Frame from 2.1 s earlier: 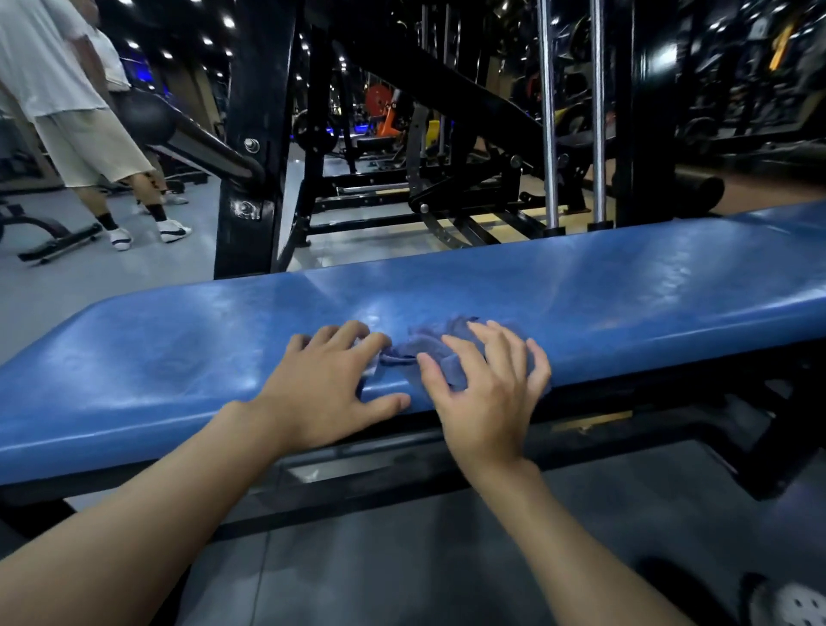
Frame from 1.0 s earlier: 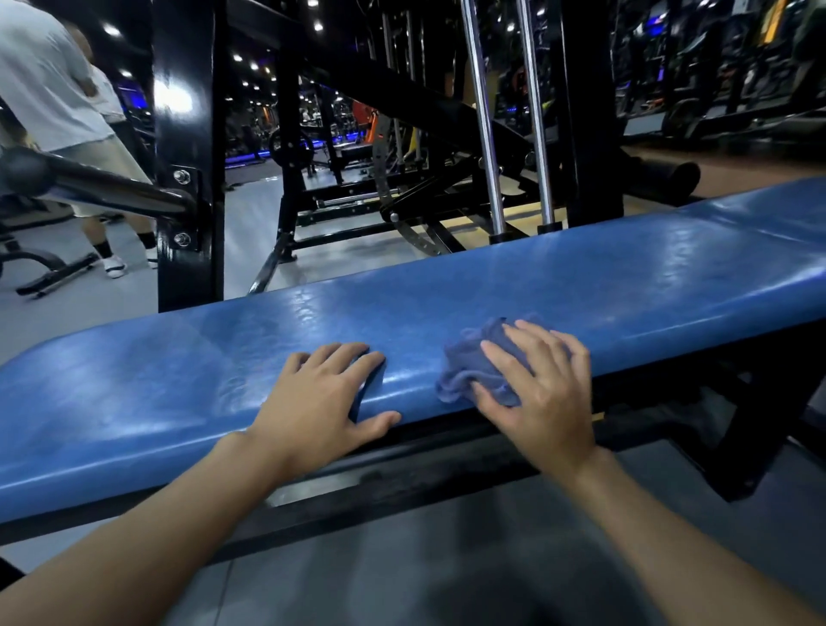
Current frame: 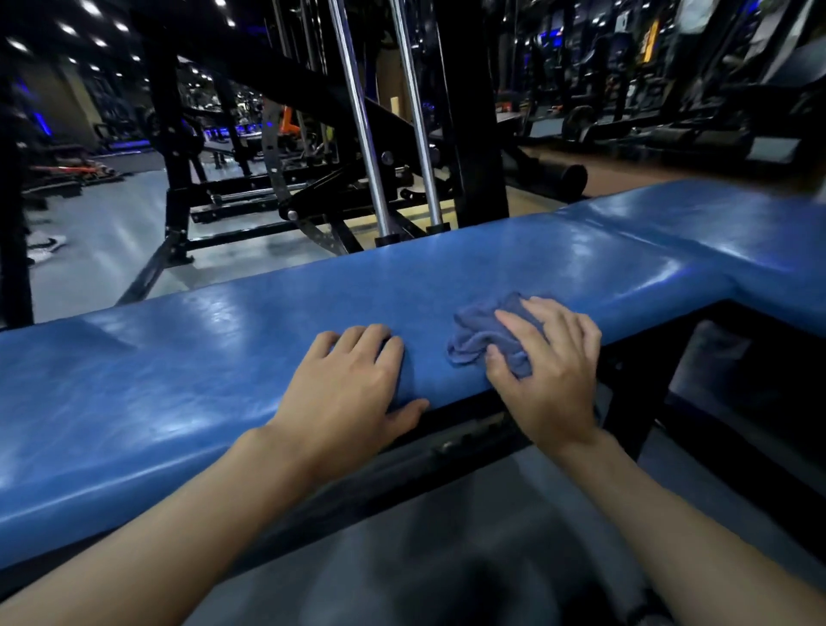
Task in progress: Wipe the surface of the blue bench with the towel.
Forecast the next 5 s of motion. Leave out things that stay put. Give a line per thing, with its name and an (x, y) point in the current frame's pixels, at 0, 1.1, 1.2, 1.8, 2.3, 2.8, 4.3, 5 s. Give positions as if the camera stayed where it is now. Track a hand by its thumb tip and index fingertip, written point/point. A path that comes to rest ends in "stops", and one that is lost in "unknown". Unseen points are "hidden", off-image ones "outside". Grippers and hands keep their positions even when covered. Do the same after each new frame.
blue-purple towel: (497, 336) (655, 278) (627, 282) (517, 192) (490, 212) (459, 219) (455, 227) (431, 230)
left hand: (424, 399)/(393, 360) (572, 345)/(522, 305) (574, 345)/(523, 306) (449, 263)/(438, 272) (470, 241)/(454, 229) (451, 233)/(431, 227) (474, 210)/(463, 219) (455, 226)/(445, 221)
right hand: (498, 334)/(506, 312) (645, 284)/(655, 264) (618, 289)/(629, 268) (513, 194)/(523, 198) (488, 209)/(486, 204) (448, 220)/(459, 232) (470, 240)/(473, 214) (466, 239)/(462, 225)

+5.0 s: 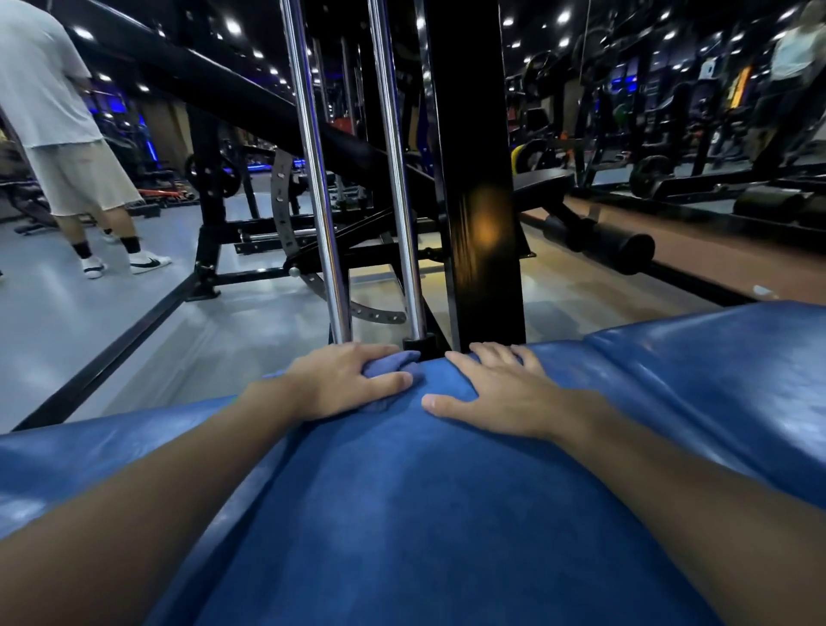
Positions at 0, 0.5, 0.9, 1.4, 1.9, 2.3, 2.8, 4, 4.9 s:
blue-purple towel: (383, 369) (345, 377) (248, 393) (219, 395) (176, 404) (58, 428) (55, 434) outside outside
left hand: (414, 374)/(414, 350) (373, 380)/(376, 361) (268, 400)/(289, 378) (236, 404)/(264, 386) (192, 408)/(222, 390) (64, 433)/(115, 402) (46, 446)/(118, 401) outside outside
right hand: (427, 399)/(444, 350) (359, 423)/(389, 371) (275, 428)/(329, 372) (232, 458)/(303, 390) (156, 459)/(230, 398) (102, 456)/(198, 401) (59, 481)/(163, 406) outside/(89, 417) outside

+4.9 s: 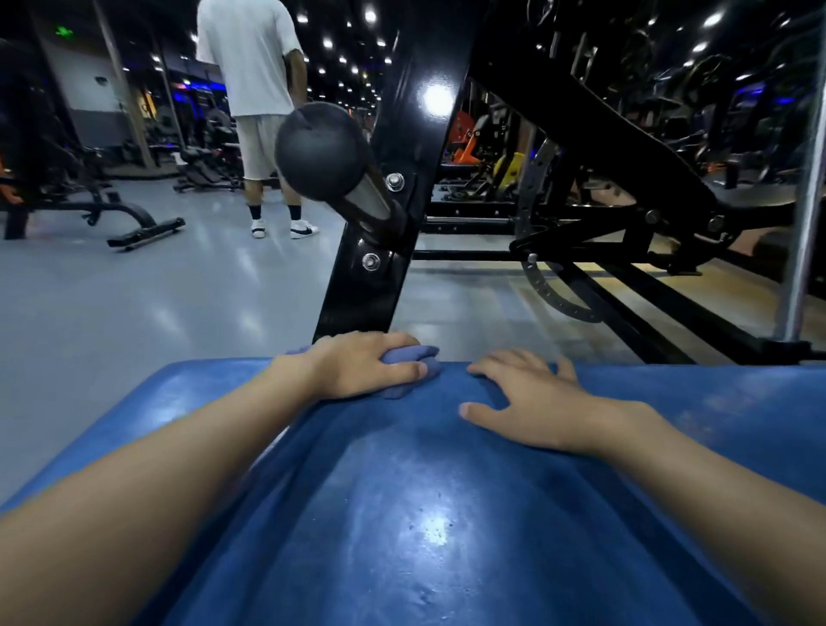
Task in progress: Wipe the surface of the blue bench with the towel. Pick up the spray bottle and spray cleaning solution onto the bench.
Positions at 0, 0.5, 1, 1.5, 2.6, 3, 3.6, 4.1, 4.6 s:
blue-purple towel: (403, 359) (343, 357) (206, 352) (108, 413) outside outside hidden hidden hidden
left hand: (429, 366)/(428, 352) (366, 357)/(367, 350) (226, 347)/(232, 351) (124, 417)/(141, 395) outside outside unknown
right hand: (458, 407)/(467, 366) (345, 417)/(379, 367) (200, 460)/(259, 411) (123, 522)/(191, 433) (89, 547)/(167, 436) (71, 581)/(131, 558) unknown

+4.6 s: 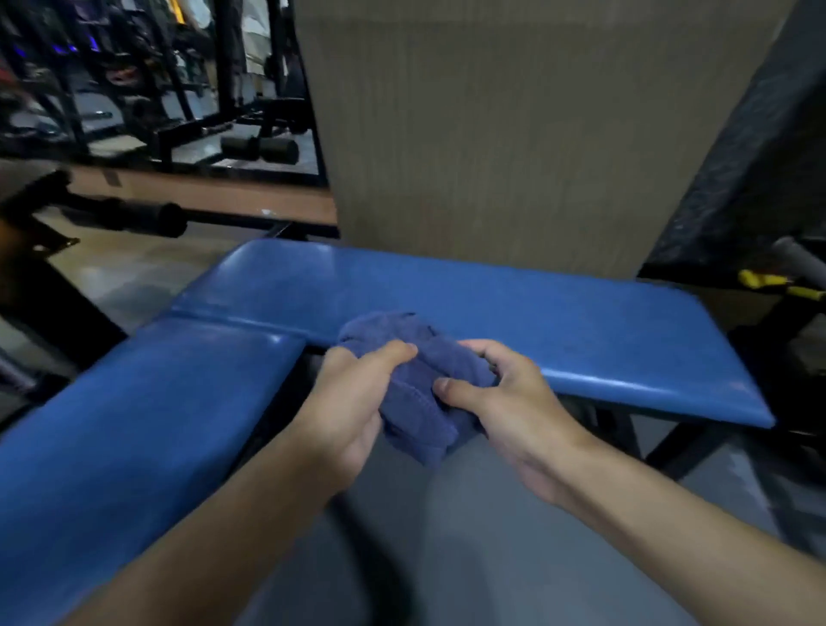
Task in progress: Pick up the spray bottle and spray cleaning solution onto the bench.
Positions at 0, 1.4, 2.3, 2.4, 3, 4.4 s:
blue-purple towel: (416, 381) outside (641, 241) (626, 278) (560, 309) (359, 294)
green translucent spray bottle: hidden outside (776, 225) (754, 291) (687, 378) (461, 336)
left hand: (405, 334)/(399, 342) outside (636, 248)/(651, 219) (621, 284)/(633, 258) (589, 327)/(591, 309) (382, 303)/(381, 282)
right hand: (435, 385)/(438, 356) outside (755, 195)/(751, 194) (736, 252)/(727, 264) (680, 344)/(687, 341) (440, 302)/(444, 287)

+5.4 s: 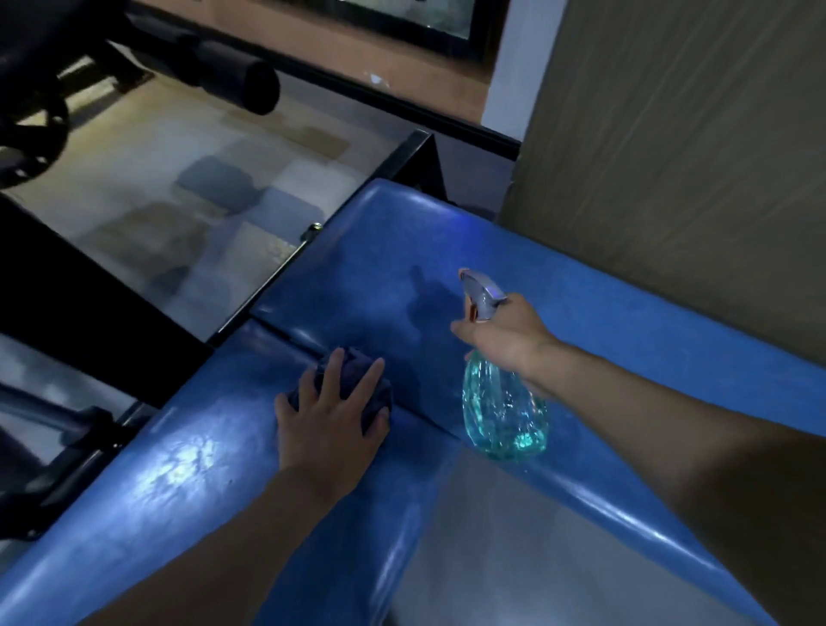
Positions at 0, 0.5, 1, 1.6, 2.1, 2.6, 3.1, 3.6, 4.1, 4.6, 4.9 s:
blue-purple towel: (346, 390) (266, 477) outside outside outside hidden hidden hidden hidden hidden hidden
green translucent spray bottle: (501, 386) (463, 505) outside outside outside hidden hidden hidden hidden hidden hidden
left hand: (382, 409)/(374, 361) (309, 494)/(295, 440) outside outside outside unknown
right hand: (454, 323)/(465, 314) (400, 442)/(395, 436) outside outside outside unknown

